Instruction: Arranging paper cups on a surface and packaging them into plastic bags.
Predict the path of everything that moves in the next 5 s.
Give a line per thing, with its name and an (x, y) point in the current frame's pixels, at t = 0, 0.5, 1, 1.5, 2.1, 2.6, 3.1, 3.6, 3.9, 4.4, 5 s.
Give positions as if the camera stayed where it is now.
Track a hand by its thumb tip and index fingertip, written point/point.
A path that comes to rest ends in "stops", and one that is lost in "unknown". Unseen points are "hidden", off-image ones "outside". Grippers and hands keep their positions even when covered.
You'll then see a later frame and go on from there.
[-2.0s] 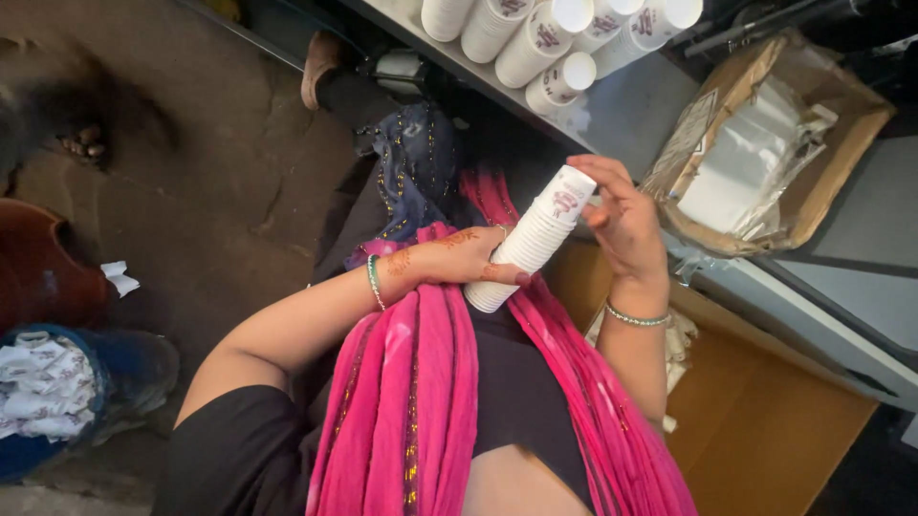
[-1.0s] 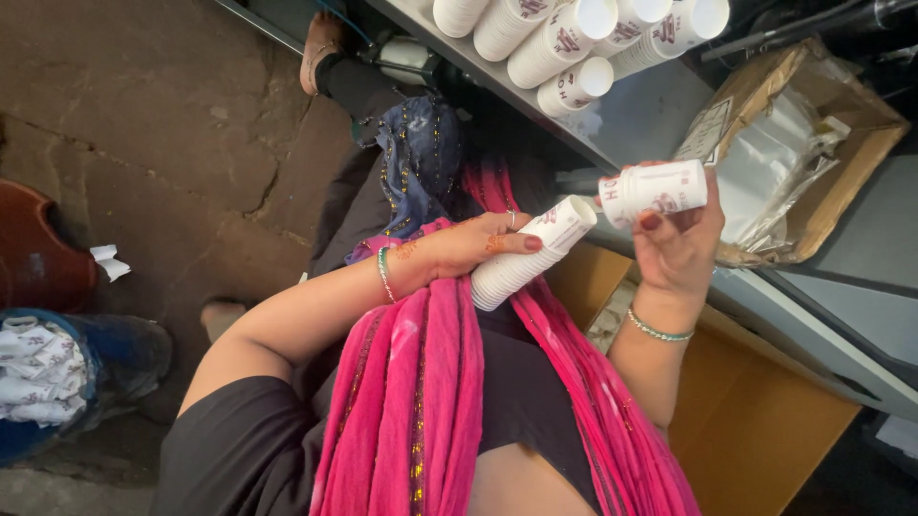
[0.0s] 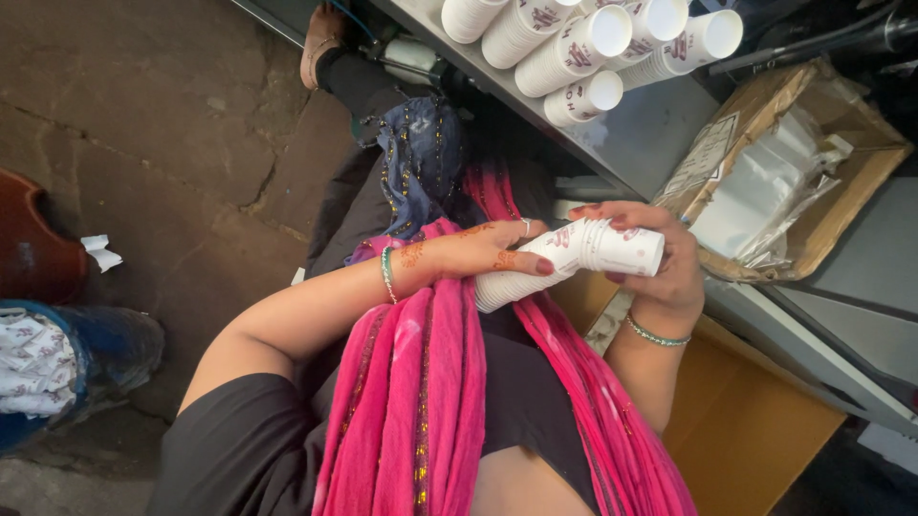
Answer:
stack of white printed paper cups: (542, 264) (562, 275) (568, 268) (578, 269) (535, 260) (535, 258) (545, 255) (522, 265) (532, 258) (571, 224) (579, 215)
short stack of paper cups: hidden hidden hidden hidden (626, 184) (647, 151) stops
left hand: (547, 272)/(555, 251) (563, 287)/(567, 258) (558, 288)/(548, 257) (558, 301)/(544, 259) (543, 249)/(552, 251) (536, 246)/(548, 253) (537, 250)/(553, 252) (499, 309)/(527, 266) (514, 279)/(542, 260) (544, 245)/(548, 219) (559, 247)/(545, 214)
right hand: (607, 278)/(617, 228) (598, 304)/(582, 249) (616, 280)/(623, 226) (607, 293)/(621, 243) (644, 204)/(672, 166) (638, 213)/(640, 177) (612, 243)/(611, 198) (663, 161)/(710, 133) (637, 234)/(632, 180) (585, 244)/(606, 198) (587, 233)/(618, 197)

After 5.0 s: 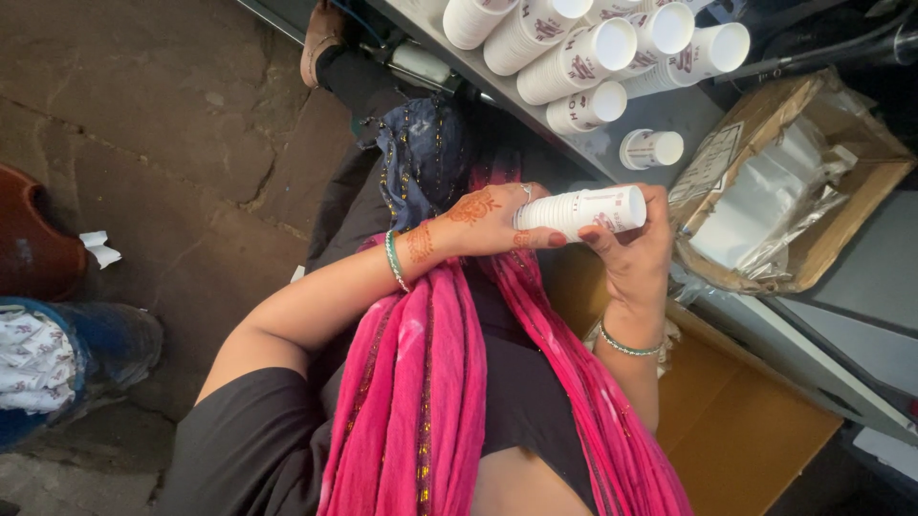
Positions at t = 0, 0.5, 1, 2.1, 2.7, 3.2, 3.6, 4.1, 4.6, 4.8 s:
stack of white printed paper cups: (579, 214) (587, 210) (594, 214) (557, 223) (563, 231) (563, 211) (543, 210) (555, 231) (567, 225) (566, 227)
left hand: (559, 245)/(545, 212) (572, 243)/(546, 203) (572, 247)/(547, 190) (546, 209)/(560, 225) (553, 237)/(558, 227) (554, 242)/(549, 189) (534, 203)/(543, 208) (546, 209)/(558, 228) (554, 258)/(549, 204) (554, 259)/(550, 205)
right hand: (587, 232)/(619, 196) (595, 231)/(624, 194) (621, 241)/(650, 199) (679, 210)/(701, 168) (611, 247)/(633, 198) (607, 246)/(651, 199) (585, 136)/(639, 104) (606, 232)/(622, 195) (593, 247)/(628, 213) (590, 249)/(629, 216)

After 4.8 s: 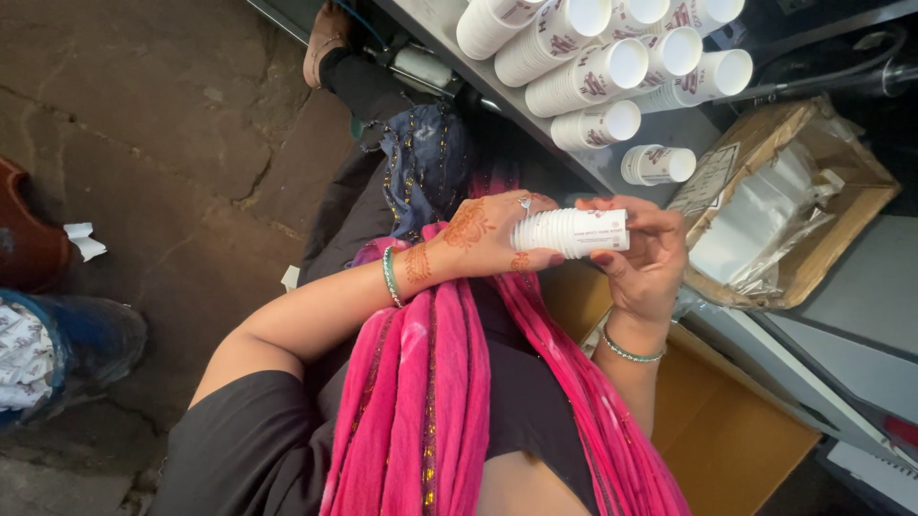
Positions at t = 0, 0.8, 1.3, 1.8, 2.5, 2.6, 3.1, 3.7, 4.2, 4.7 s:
stack of white printed paper cups: (569, 234) (550, 238) (559, 219) (551, 211) (551, 227) (553, 222) (557, 227) (573, 228) (578, 225) (583, 223)
left hand: (557, 264)/(553, 212) (546, 221)/(562, 239) (553, 246)/(554, 203) (543, 244)/(542, 185) (548, 240)/(562, 210) (547, 231)/(561, 204) (546, 210)/(558, 229) (550, 202)/(561, 218) (556, 218)/(558, 231) (552, 213)/(561, 228)
right hand: (593, 256)/(631, 225) (662, 173)/(695, 162) (598, 237)/(613, 218) (628, 152)/(647, 139) (602, 233)/(638, 210) (654, 215)/(700, 197) (698, 172)/(708, 172) (583, 249)/(593, 201) (608, 241)/(627, 194) (615, 239)/(639, 191)

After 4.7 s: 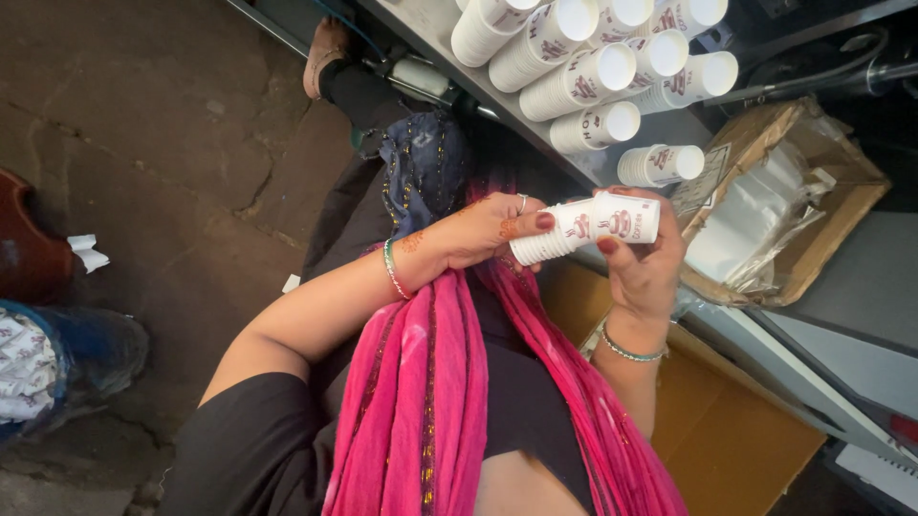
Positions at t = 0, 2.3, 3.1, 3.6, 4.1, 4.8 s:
stack of white printed paper cups: (577, 228) (622, 202) (618, 207) (609, 221) (601, 226) (597, 226)
left hand: (546, 219)/(555, 233) (567, 226)/(576, 185) (574, 217)/(592, 186) (560, 245)/(582, 194) (549, 248)/(566, 194) (554, 253)/(557, 197)

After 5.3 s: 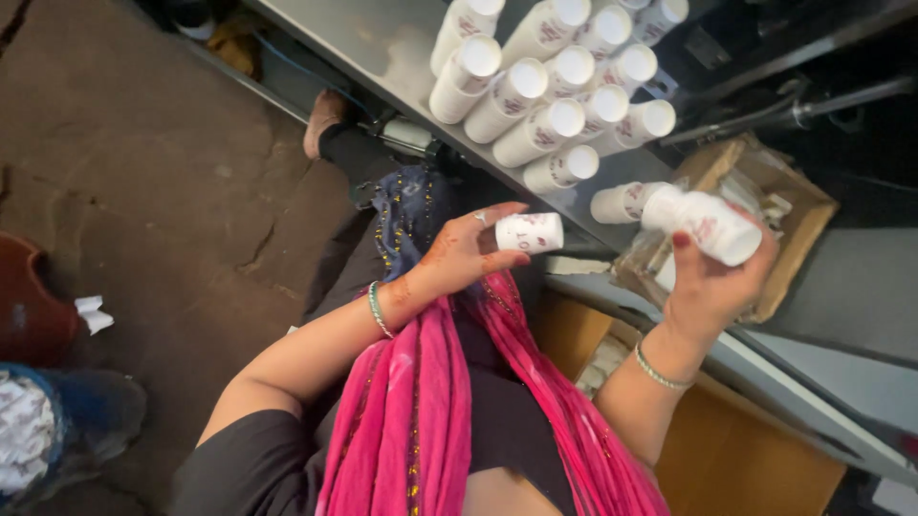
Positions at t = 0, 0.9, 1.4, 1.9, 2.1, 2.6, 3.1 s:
stack of white printed paper cups: (529, 232) (571, 249) (582, 175) hidden hidden hidden hidden
short stack of paper cups: (625, 204) (625, 204) (625, 204) (625, 204) (625, 204) (609, 228) (526, 259)
left hand: (524, 265)/(527, 209) (548, 272)/(553, 223) (499, 229)/(512, 214) (518, 223)/(525, 215) (505, 227)/(512, 222) (546, 228)/(540, 220) (559, 257)/(554, 257)
right hand: (676, 238)/(731, 215) (555, 266)/(578, 227) (553, 198)/(586, 156) (563, 199)/(599, 169) (631, 206)/(664, 175) (588, 232)/(616, 218) (543, 262)/(559, 234)

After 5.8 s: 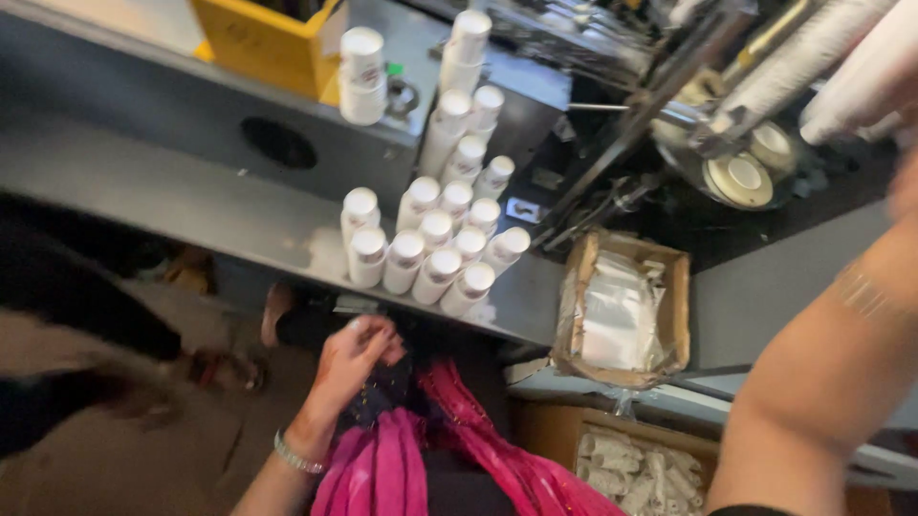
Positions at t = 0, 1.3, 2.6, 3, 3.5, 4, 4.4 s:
tall stack of paper cups: hidden (521, 329) (504, 312) (495, 315) (503, 316) (530, 178) (493, 188)
medium stack of paper cups: hidden hidden hidden hidden (459, 330) (471, 329) (479, 333)
left hand: (386, 333)/(391, 330) (471, 371)/(462, 330) (452, 337)/(448, 343) (465, 339)/(457, 348) (468, 338)/(464, 364) (460, 357)/(442, 357) (461, 359)/(443, 355)

